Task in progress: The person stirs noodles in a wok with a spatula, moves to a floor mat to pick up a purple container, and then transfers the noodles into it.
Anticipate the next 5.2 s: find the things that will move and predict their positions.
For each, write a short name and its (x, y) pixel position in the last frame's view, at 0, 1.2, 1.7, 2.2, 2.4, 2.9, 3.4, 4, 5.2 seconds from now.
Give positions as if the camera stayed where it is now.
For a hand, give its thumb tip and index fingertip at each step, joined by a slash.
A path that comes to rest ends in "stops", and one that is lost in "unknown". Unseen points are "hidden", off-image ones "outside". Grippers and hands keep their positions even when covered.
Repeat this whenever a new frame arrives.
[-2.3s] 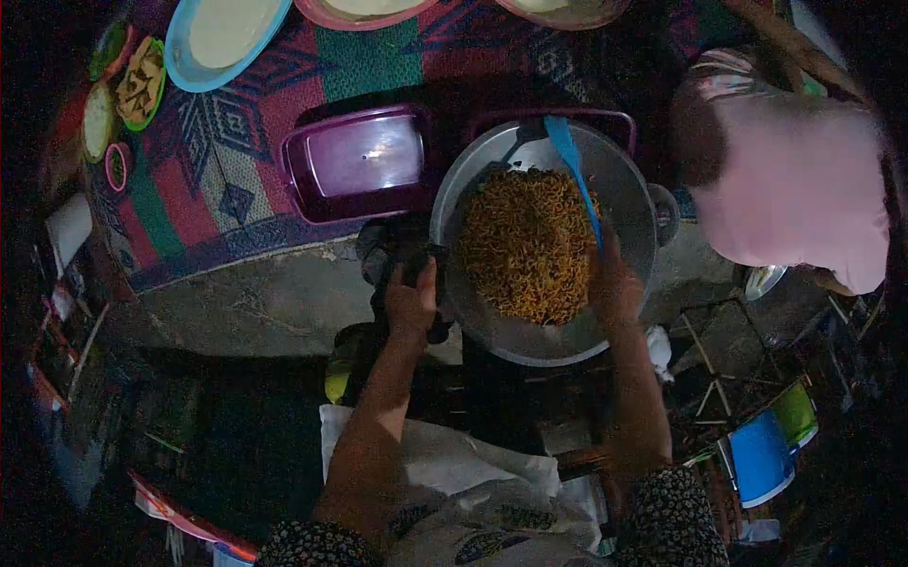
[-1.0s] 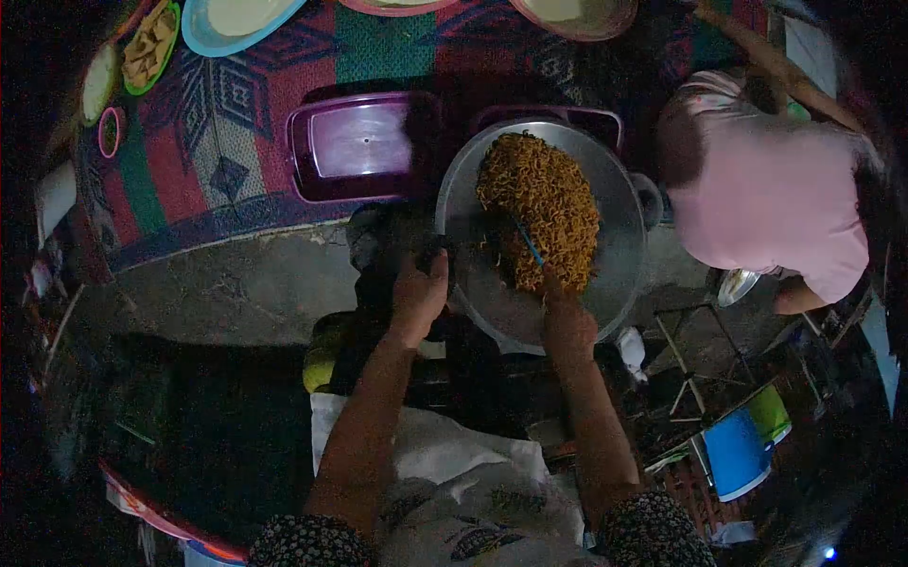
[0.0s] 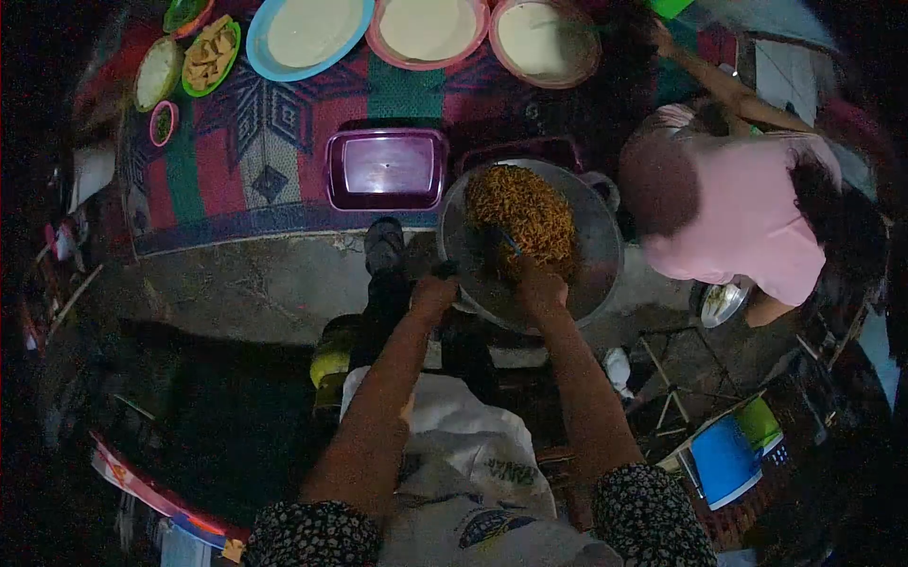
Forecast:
large metal wok: (531, 245) (537, 259) (539, 261) (539, 265) (540, 266) (544, 264) (543, 262) (520, 247) (528, 264)
blue plastic spatula: (509, 241) (517, 244) (517, 242) (517, 234) (519, 234) (529, 237) hidden hidden (557, 264)
heap of fried noodles: (521, 217) (525, 216) (523, 215) (521, 203) (521, 195) (521, 189) (505, 192) (517, 208) (517, 194)
dark pot-holder cloth: (444, 272) (455, 296) (458, 300) (461, 303) (462, 303) (465, 302) hidden hidden (445, 304)
left hand: (456, 282)/(445, 285) (465, 305)/(460, 314) (471, 304)/(466, 308) (471, 309)/(465, 312) (470, 307)/(467, 316) (469, 309)/(467, 306) (477, 300)/(479, 308) (434, 272)/(437, 276) (455, 303)/(441, 313)
right hand: (528, 279)/(528, 257) (534, 277)/(538, 253) (535, 268)/(541, 239) (529, 265)/(541, 244) (531, 264)/(542, 257) (555, 271)/(561, 256) (580, 264)/(586, 248) (539, 253)/(544, 237) (597, 262)/(589, 251)

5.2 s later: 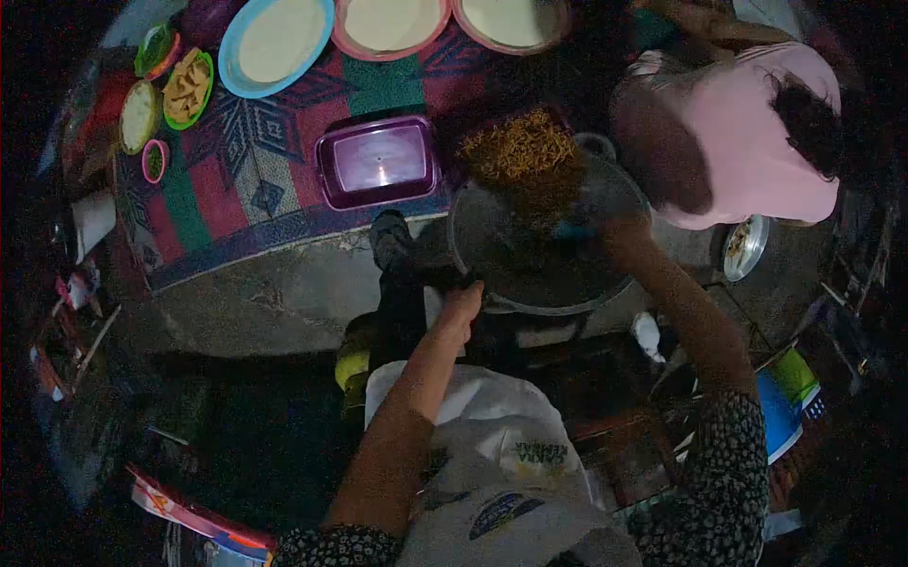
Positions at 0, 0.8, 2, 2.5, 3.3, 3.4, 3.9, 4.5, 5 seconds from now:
blue plastic spatula: (577, 230) (603, 219) (550, 211) (554, 200) (558, 185) hidden hidden hidden hidden
heap of fried noodles: (525, 162) (517, 161) (509, 156) (504, 160) (502, 162) (506, 163) (520, 163) (504, 161) (492, 161)
dark pot-holder cloth: (467, 283) (474, 289) (482, 290) (486, 288) (485, 287) (486, 288) (487, 288) (487, 286) (480, 281)
left hand: (477, 281)/(465, 293) (481, 283)/(462, 299) (495, 285)/(478, 302) (494, 286)/(491, 301) (494, 284)/(498, 308) (488, 283)/(492, 305) (495, 284)/(494, 300) (495, 281)/(494, 303) (486, 271)/(482, 289)
right hand: (617, 222)/(608, 212) (634, 206)/(635, 205) (585, 206)/(574, 185) (554, 225)/(552, 214) (589, 174)/(595, 176) (593, 167)/(599, 176) (631, 152)/(637, 153) (613, 144)/(618, 138) (580, 157)/(583, 150)

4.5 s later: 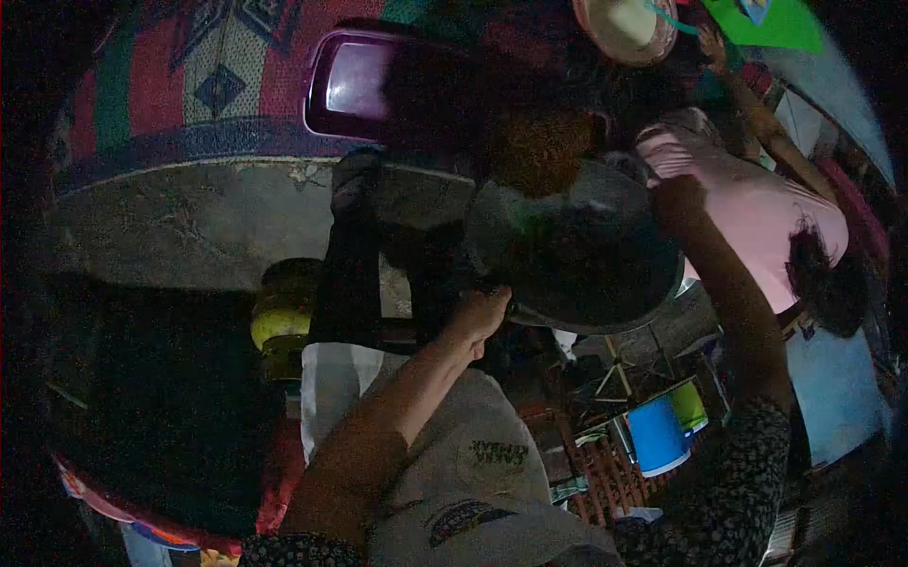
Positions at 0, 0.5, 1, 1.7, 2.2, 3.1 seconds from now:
large metal wok: (573, 245) (570, 241) (571, 240) (565, 252) (557, 273) (554, 272)
blue plastic spatula: hidden hidden (570, 222) hidden hidden (573, 255)
dark pot-holder cloth: (488, 285) (486, 280) (490, 281) (490, 299) (480, 320) (481, 329)
left hand: (504, 285)/(488, 303) (506, 277)/(479, 285) (503, 282)/(498, 305) (501, 303)/(497, 322) (494, 329)/(480, 327) (501, 336)/(470, 321)
right hand: (654, 191)/(659, 186) (630, 193)/(635, 188) (608, 225)/(611, 219) (597, 169)/(591, 159) (621, 211)/(616, 198) (606, 270)/(600, 244)

